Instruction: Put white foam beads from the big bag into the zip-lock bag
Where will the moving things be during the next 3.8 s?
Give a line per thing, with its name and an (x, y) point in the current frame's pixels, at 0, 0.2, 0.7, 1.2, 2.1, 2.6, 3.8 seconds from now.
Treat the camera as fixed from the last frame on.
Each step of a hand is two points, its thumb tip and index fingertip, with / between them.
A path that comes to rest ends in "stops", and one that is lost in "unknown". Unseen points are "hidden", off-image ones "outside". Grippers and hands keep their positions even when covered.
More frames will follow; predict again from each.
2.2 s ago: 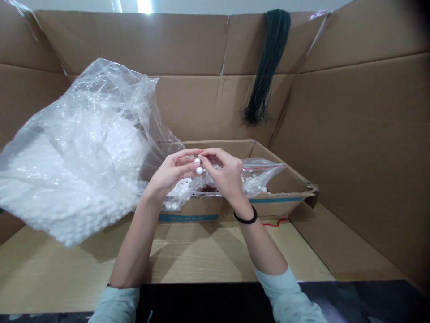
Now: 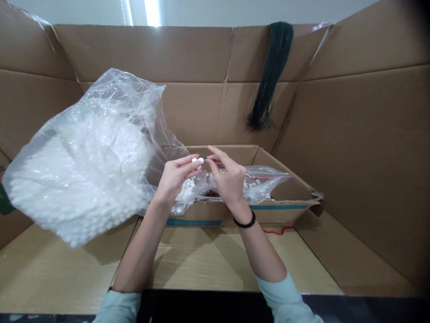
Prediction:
white foam bead: (201, 161) (201, 161) (200, 159) (199, 157) (200, 158) (227, 167) hidden
white foam bead: (195, 161) (195, 161) (194, 160) (192, 159) (194, 159) (190, 158) (202, 168)
left hand: (201, 162)/(201, 156) (202, 161)/(200, 156) (202, 161)/(200, 156) (200, 159)/(198, 154) (200, 161)/(199, 153) (195, 159)/(194, 152) (205, 170)/(206, 165)
right hand: (211, 159)/(206, 148) (212, 160)/(207, 148) (210, 161)/(206, 151) (202, 163)/(200, 154) (203, 161)/(201, 157) (236, 152)/(233, 154) (217, 185)/(211, 189)

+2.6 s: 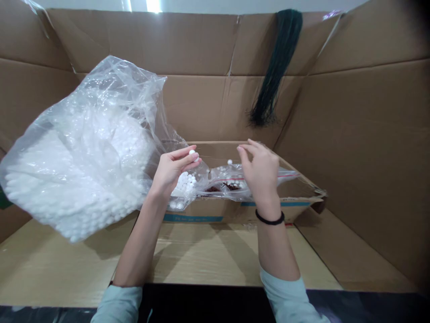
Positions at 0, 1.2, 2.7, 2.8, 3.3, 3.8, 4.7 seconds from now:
white foam bead: (192, 153) (204, 164) (211, 163) (210, 163) (208, 160) (210, 174) hidden
left hand: (197, 154)/(196, 147) (208, 166)/(208, 160) (213, 165)/(215, 160) (213, 166)/(215, 160) (209, 162)/(211, 155) (203, 158)/(199, 153) (203, 158)/(205, 156)
right hand: (240, 147)/(236, 149) (219, 181)/(212, 185) (214, 162)/(215, 161) (213, 162)/(215, 159) (210, 163)/(206, 158) (228, 163)/(220, 160) (213, 185)/(210, 189)

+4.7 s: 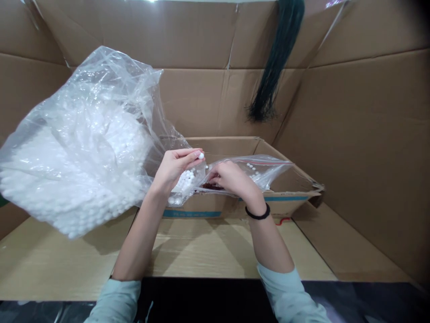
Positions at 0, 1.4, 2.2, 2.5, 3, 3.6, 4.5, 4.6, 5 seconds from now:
white foam bead: (202, 155) (203, 158) (205, 155) (205, 156) (206, 155) (211, 153) hidden hidden hidden
left hand: (201, 153)/(203, 150) (204, 156)/(205, 153) (206, 156)/(206, 150) (207, 156)/(206, 151) (208, 156)/(207, 151) (210, 157)/(212, 149) (204, 146)/(205, 161) (199, 143)/(202, 162) (206, 154)/(208, 146)
right hand: (212, 180)/(208, 185) (216, 180)/(210, 184) (212, 157)/(207, 159) (210, 156)/(206, 157) (210, 155)/(208, 156) (224, 153)/(221, 154) (216, 156)/(212, 153) (212, 156)/(209, 154) (214, 152)/(212, 151)

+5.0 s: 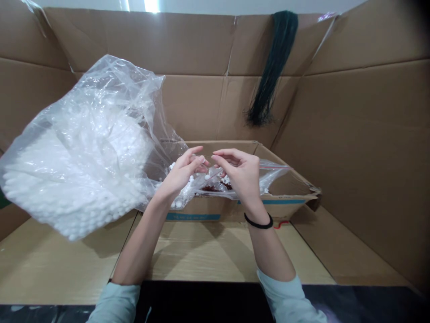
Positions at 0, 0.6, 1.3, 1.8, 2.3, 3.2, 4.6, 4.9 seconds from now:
white foam bead: hidden (204, 158) (202, 157) (202, 154) (216, 151) hidden hidden hidden
left hand: (206, 157)/(208, 150) (209, 162)/(205, 155) (208, 160)/(202, 152) (207, 159)/(203, 149) (197, 157)/(199, 152) (188, 188)/(181, 192) (210, 174)/(208, 179) (208, 175)/(207, 178)
right hand: (214, 156)/(211, 155) (210, 155)/(207, 154) (210, 157)/(203, 153) (208, 157)/(203, 151) (219, 153)/(216, 150) (212, 194)/(204, 196) (220, 183)/(215, 187) (219, 185)/(211, 187)

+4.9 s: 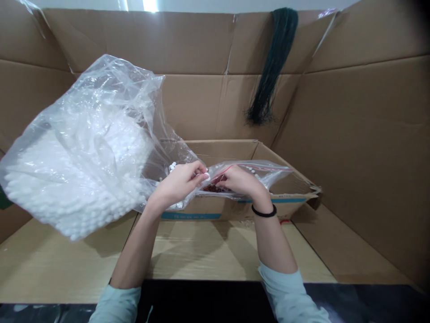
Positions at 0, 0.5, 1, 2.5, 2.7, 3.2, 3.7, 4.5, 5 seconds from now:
white foam bead: (207, 176) (208, 179) (202, 172) (201, 159) (209, 157) (212, 156) (210, 155) (209, 155) (207, 152)
white foam bead: hidden hidden hidden (195, 161) (202, 159) (205, 158) (203, 157) (202, 156) (200, 154)
left hand: (207, 174)/(207, 177) (209, 178)/(207, 180) (203, 172)/(202, 174) (204, 162)/(201, 159) (213, 160)/(210, 156) (215, 160)/(214, 152) (213, 159)/(210, 152) (212, 157)/(210, 149) (210, 155)/(207, 146)
right hand: (219, 184)/(211, 186) (216, 190)/(210, 193) (214, 188)/(208, 190) (214, 182)/(206, 189) (219, 178)/(210, 177) (220, 150)/(219, 144) (216, 152)/(214, 151) (217, 152)/(210, 154) (214, 153)/(206, 152)

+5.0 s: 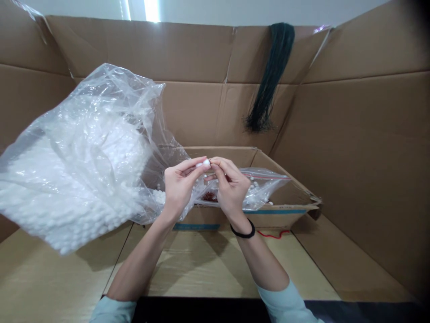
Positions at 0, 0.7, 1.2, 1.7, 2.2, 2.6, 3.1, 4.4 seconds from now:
left hand: (210, 167)/(207, 157) (220, 180)/(219, 177) (212, 172)/(204, 164) (211, 172)/(206, 164) (209, 173)/(205, 164) (206, 172)/(204, 161) (205, 171)/(202, 162) (178, 195)/(186, 194)
right hand: (214, 165)/(206, 163) (236, 153)/(235, 153) (218, 164)/(215, 156) (211, 166)/(210, 164) (211, 166)/(207, 164) (211, 167)/(204, 165) (208, 168)/(200, 165) (211, 199)/(203, 205)

